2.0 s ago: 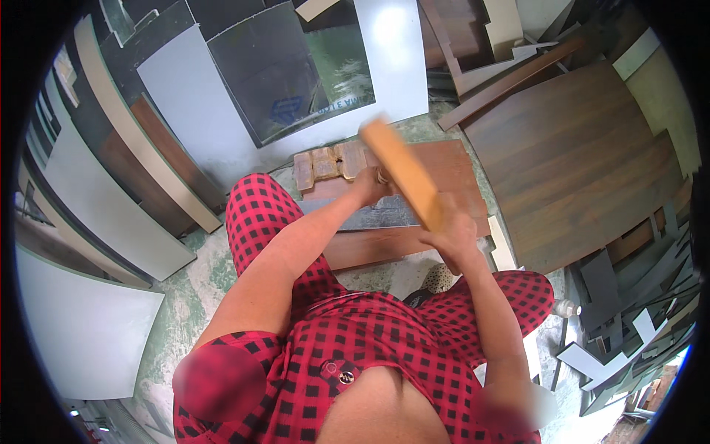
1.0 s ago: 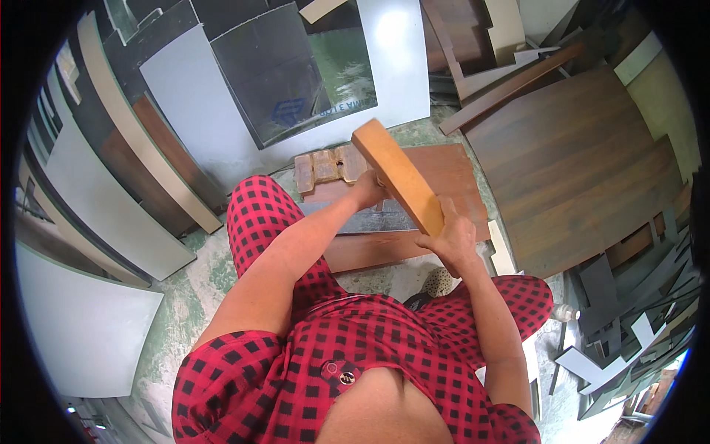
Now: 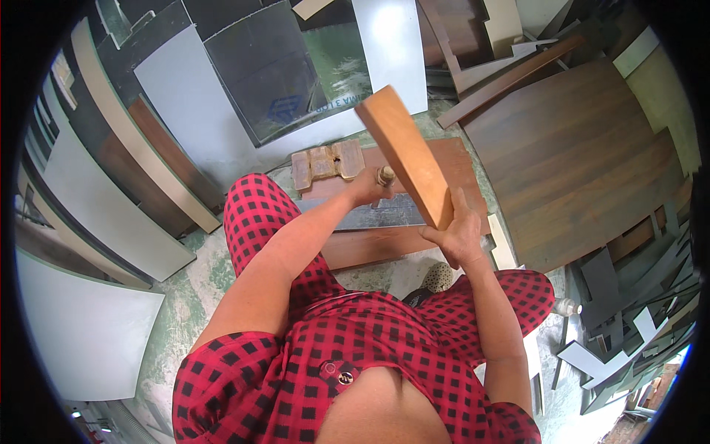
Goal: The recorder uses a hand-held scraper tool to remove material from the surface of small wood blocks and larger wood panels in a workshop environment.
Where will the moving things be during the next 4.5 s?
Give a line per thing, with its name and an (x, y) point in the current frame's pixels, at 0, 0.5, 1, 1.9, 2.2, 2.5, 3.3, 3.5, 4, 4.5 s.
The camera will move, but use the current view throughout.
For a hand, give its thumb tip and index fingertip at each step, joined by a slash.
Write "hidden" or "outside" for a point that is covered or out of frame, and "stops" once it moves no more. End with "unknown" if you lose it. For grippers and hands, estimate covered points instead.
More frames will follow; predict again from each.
long orange-brown wooden block: (418, 169) (413, 175) (452, 197) (438, 210) stops
wooden-handled chisel: (382, 186) (379, 187) (384, 180) (337, 150) (337, 154) (335, 157) (352, 161) (352, 163) (355, 165) (362, 168)
left hand: (391, 195)/(388, 187) (390, 192)/(392, 183) (393, 190)/(392, 180) (360, 157)/(355, 146) (359, 162)/(356, 151) (360, 165)/(356, 154) (363, 171)/(359, 160) (364, 173)/(361, 161) (368, 176)/(363, 166) (372, 179)/(368, 169)
right hand: (424, 230)/(445, 194) (420, 233)/(439, 195) (433, 216)/(453, 208) (439, 144)/(424, 145) outside outside outside outside outside outside

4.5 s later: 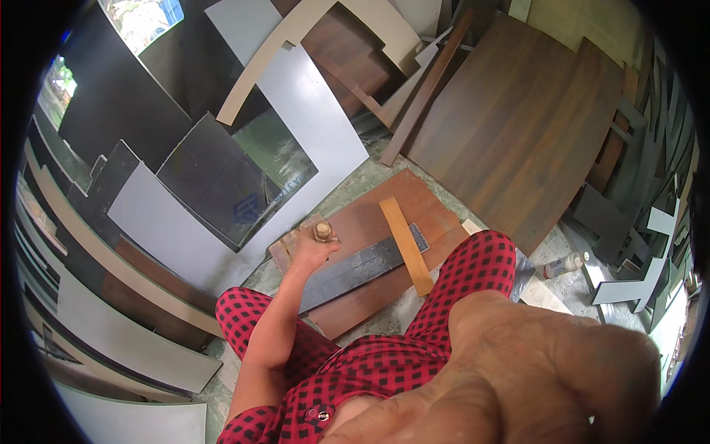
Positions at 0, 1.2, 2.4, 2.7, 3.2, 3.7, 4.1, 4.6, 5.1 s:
long orange-brown wooden block: (406, 244) (406, 244) (376, 192) (381, 212) (377, 207) (386, 175) (361, 186) (355, 192) (347, 206)
wooden-handled chisel: (325, 240) (336, 244) (355, 241) (359, 240) (360, 238) (338, 244) stops
left hand: (337, 245)/(331, 238) (352, 240)/(343, 240) (366, 246)/(360, 239) (369, 246)/(364, 238) (367, 244)/(361, 240) (350, 242)/(339, 240) (347, 242)/(340, 240) (351, 251)/(347, 242) (351, 248)/(348, 240)
right hand: outside (401, 214)/(409, 219) (386, 247)/(405, 215) (396, 259)/(409, 225) (391, 257)/(401, 226) (385, 215)/(388, 194) (368, 234)/(377, 210) (370, 244)/(377, 213) (371, 257)/(374, 219)

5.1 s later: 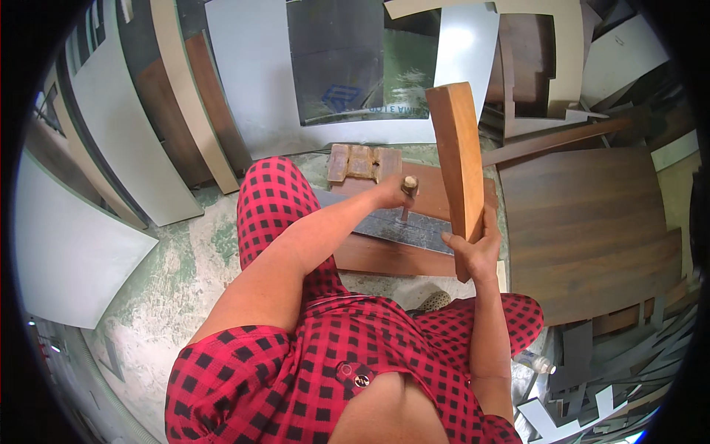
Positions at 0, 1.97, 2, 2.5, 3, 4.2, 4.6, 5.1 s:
long orange-brown wooden block: (463, 178) (458, 193) (459, 193) (456, 191) (444, 189) (489, 197) (452, 216) (454, 216)
right hand: (446, 235)/(470, 207) (446, 237)/(475, 215) (446, 237)/(474, 215) (446, 241)/(475, 217) (439, 251)/(463, 223) (472, 227)/(484, 220) (449, 257)/(475, 234) (448, 261)/(473, 237)

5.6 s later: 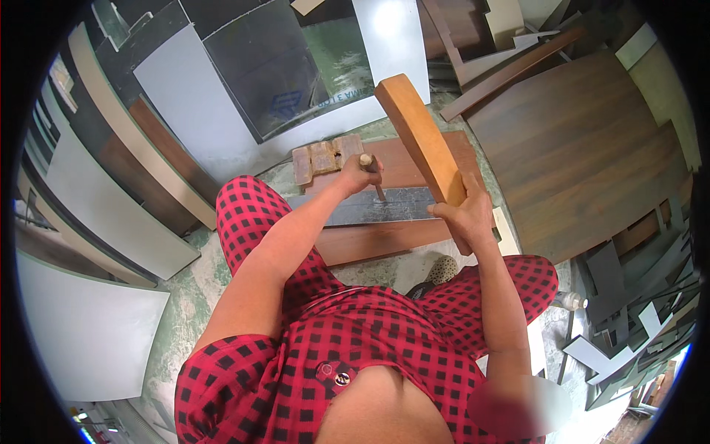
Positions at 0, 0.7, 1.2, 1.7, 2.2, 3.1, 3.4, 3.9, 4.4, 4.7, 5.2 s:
long orange-brown wooden block: (433, 158) (403, 179) (398, 173) (410, 167) (478, 128) (514, 121) (516, 127) (536, 135) (506, 132) (472, 126) hidden
wooden-handled chisel: (373, 175) (374, 179) (374, 179) (375, 177) (346, 159) (290, 238) (295, 238) (306, 228) (349, 232) (339, 229) hidden
left hand: (380, 180)/(379, 171) (378, 184)/(379, 176) (381, 185)/(383, 174) (380, 184)/(380, 173) (342, 170)/(344, 155) (311, 254)/(316, 246) (309, 253)/(317, 247) (325, 246)/(333, 233) (338, 244)/(339, 235) (339, 236)/(333, 237) (335, 237)/(330, 238)
right hand: (432, 210)/(457, 178) (420, 220)/(435, 184) (418, 219)/(430, 179) (418, 216)/(440, 180) (463, 163)/(475, 146) (514, 121)/(502, 120) (514, 125)/(503, 125) (542, 140)/(521, 136) (518, 118)/(494, 118) (488, 114)/(476, 124) (461, 109)/(471, 122)

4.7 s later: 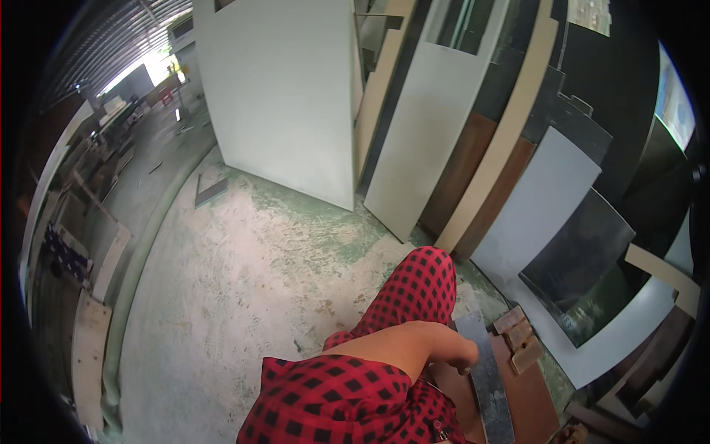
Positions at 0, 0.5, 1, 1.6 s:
wooden-handled chisel: (461, 367) hidden hidden (442, 342)
left hand: (456, 370)/(451, 364) (454, 367)/(450, 362) (450, 367)/(448, 361) (436, 360)/(443, 356)
right hand: (586, 439)/(576, 436) (585, 421)/(577, 432) (587, 418)/(579, 423) (583, 441)/(577, 427)

